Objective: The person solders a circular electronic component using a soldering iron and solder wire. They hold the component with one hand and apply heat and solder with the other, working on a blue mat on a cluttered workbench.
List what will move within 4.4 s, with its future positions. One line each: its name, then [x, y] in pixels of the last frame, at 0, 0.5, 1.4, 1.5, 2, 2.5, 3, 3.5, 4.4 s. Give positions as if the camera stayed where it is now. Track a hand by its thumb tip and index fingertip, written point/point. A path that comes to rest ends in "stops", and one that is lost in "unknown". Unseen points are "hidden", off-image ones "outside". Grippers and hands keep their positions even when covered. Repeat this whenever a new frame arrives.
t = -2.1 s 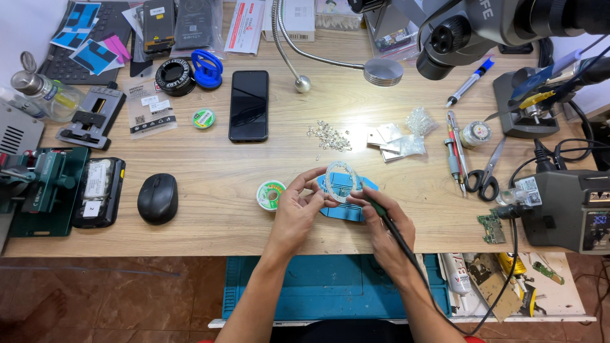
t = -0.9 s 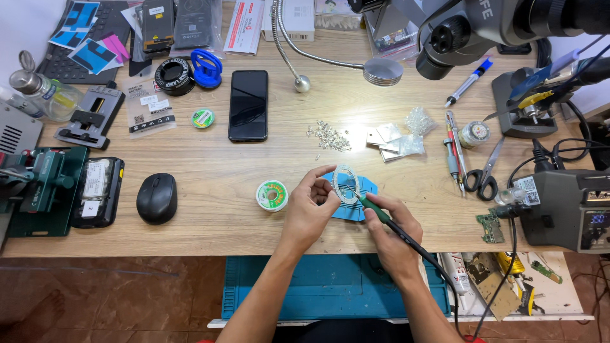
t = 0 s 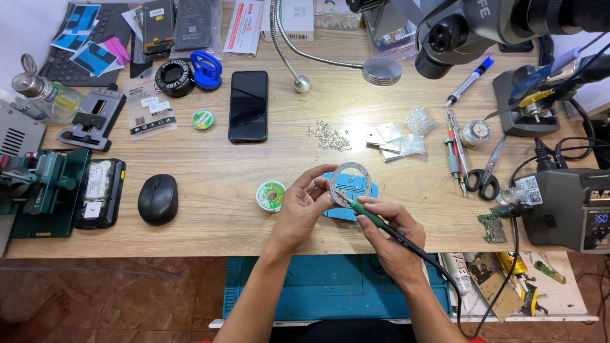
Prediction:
ring-shaped LED circuit board: [350, 185] [348, 184] [344, 183] [343, 183] [344, 183] [346, 182] [346, 183] [338, 191] [333, 197]
left hand: [334, 193]/[337, 165] [330, 193]/[335, 166] [328, 192]/[331, 167] [329, 191]/[331, 168] [326, 193]/[332, 167] [328, 190]/[331, 167] [325, 196]/[325, 167] [327, 200]/[325, 170] [325, 197]/[327, 175]

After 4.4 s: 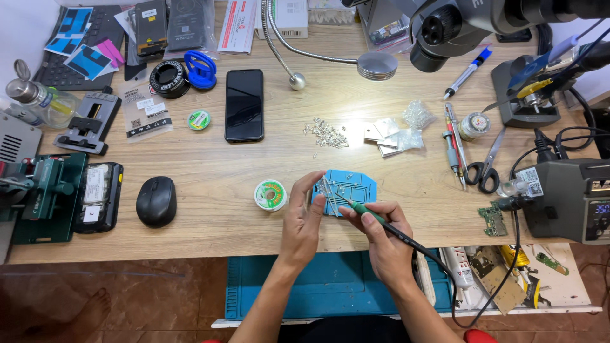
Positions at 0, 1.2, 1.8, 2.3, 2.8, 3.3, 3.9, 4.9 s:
ring-shaped LED circuit board: [329, 194] [338, 196] [338, 195] [337, 197] [331, 201] [328, 203] [344, 171] [350, 169]
green and black soldering iron: [376, 217] [373, 225] [376, 224] [381, 222] [371, 232] [366, 232] [373, 208] [378, 200]
left hand: [321, 195]/[323, 172] [329, 198]/[337, 175] [335, 202]/[329, 191] [330, 201]/[328, 193] [320, 207]/[317, 199] [315, 207]/[316, 195] [324, 183]/[323, 165] [329, 179]/[329, 162]
right hand: [366, 215]/[367, 210] [344, 219]/[354, 207] [350, 218]/[359, 205] [366, 221]/[373, 191] [357, 228]/[355, 217] [349, 229]/[347, 216] [355, 202]/[357, 188] [359, 195]/[361, 182]

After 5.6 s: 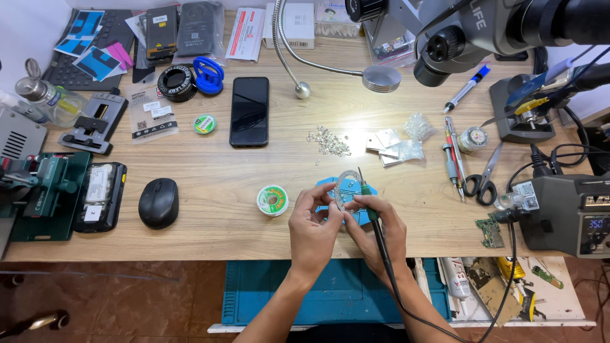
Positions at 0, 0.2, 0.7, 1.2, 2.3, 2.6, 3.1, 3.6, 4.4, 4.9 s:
green and black soldering iron: [373, 212] [374, 218] [388, 211] [384, 208] [385, 210] [385, 209] [369, 216] [370, 219] [375, 236] [372, 238]
left hand: [333, 205]/[332, 182] [338, 210]/[336, 187] [348, 204]/[347, 187] [343, 201]/[331, 179] [347, 199]/[351, 192] [344, 194]/[340, 188] [336, 202]/[334, 183] [325, 208]/[328, 193] [334, 211]/[336, 194] [332, 212]/[337, 200]
right hand: [343, 214]/[356, 197] [344, 220]/[359, 205] [359, 213]/[377, 195] [353, 207]/[370, 193] [357, 210]/[374, 195] [355, 209]/[373, 197] [344, 210]/[352, 205] [357, 216]/[357, 195] [362, 232]/[367, 223] [357, 234]/[363, 226]

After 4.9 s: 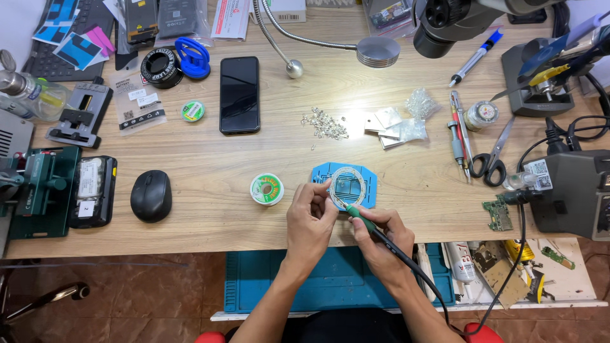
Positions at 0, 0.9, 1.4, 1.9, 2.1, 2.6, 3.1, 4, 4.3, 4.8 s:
ring-shaped LED circuit board: [347, 189] [347, 188] [347, 187] [342, 183] [346, 179] [360, 176] [357, 174] [349, 171] [343, 173] [335, 180]
green and black soldering iron: [371, 226] [366, 229] [365, 229] [373, 202] [378, 199] [393, 198] [390, 195] [387, 192] [374, 196] [363, 196]
left hand: [328, 200]/[333, 187] [327, 199]/[332, 183] [326, 199]/[332, 186] [333, 195]/[334, 180] [340, 190]/[343, 181] [360, 187]/[362, 182] [356, 183]/[354, 181] [338, 181]/[337, 175] [339, 180]/[334, 157] [329, 188]/[325, 163]
right hand: [355, 222]/[361, 214] [352, 224]/[360, 217] [349, 225]/[358, 215] [345, 201]/[350, 186] [350, 196]/[358, 184] [366, 191]/[376, 180] [361, 188]/[373, 179] [357, 187]/[368, 178] [346, 189]/[353, 183] [340, 196]/[345, 188]

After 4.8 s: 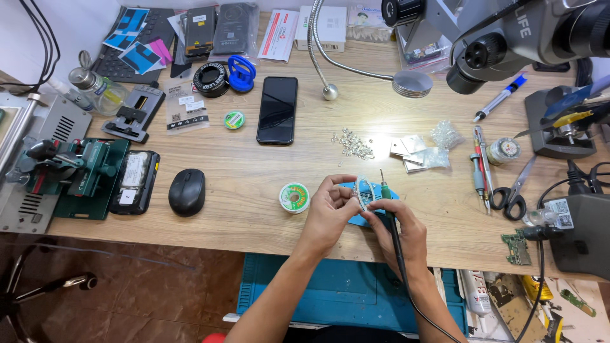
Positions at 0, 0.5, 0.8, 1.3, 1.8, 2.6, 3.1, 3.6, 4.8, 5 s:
ring-shaped LED circuit board: [364, 195] [370, 188] stops
green and black soldering iron: [390, 213] [408, 222] [403, 222] stops
left hand: [356, 202]/[355, 179] [355, 195]/[357, 169] [357, 196]/[357, 170] [356, 195]/[358, 169] [356, 194]/[357, 168] [352, 196]/[354, 168] [353, 195]/[355, 168] [351, 193]/[352, 169] [356, 193]/[356, 165] [353, 192]/[357, 167]
right hand: [367, 211]/[373, 204] [397, 217]/[394, 205] [388, 217]/[393, 214] [388, 219]/[393, 216] [386, 218]/[391, 218] [379, 216]/[385, 211] stops

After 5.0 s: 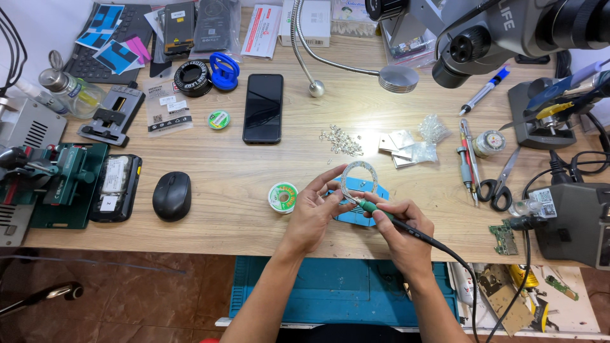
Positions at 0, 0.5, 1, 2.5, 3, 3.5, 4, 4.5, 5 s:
ring-shaped LED circuit board: [359, 183] [368, 175] [362, 178] [383, 187] [371, 190] stops
green and black soldering iron: [389, 217] [398, 210] [414, 219] [420, 225] [413, 217] [409, 222] [410, 228] stops
left hand: [342, 190]/[345, 164] [339, 184]/[344, 176] [355, 181]/[355, 170] [370, 198]/[379, 177] [363, 195]/[370, 179] stops
right hand: [371, 211]/[376, 208] [391, 203]/[392, 197] [405, 210]/[399, 200] [407, 221]/[403, 209] [400, 214]/[397, 202] [395, 219]/[390, 207] [394, 225]/[393, 210] [391, 225]/[389, 211] [390, 224]/[388, 208]

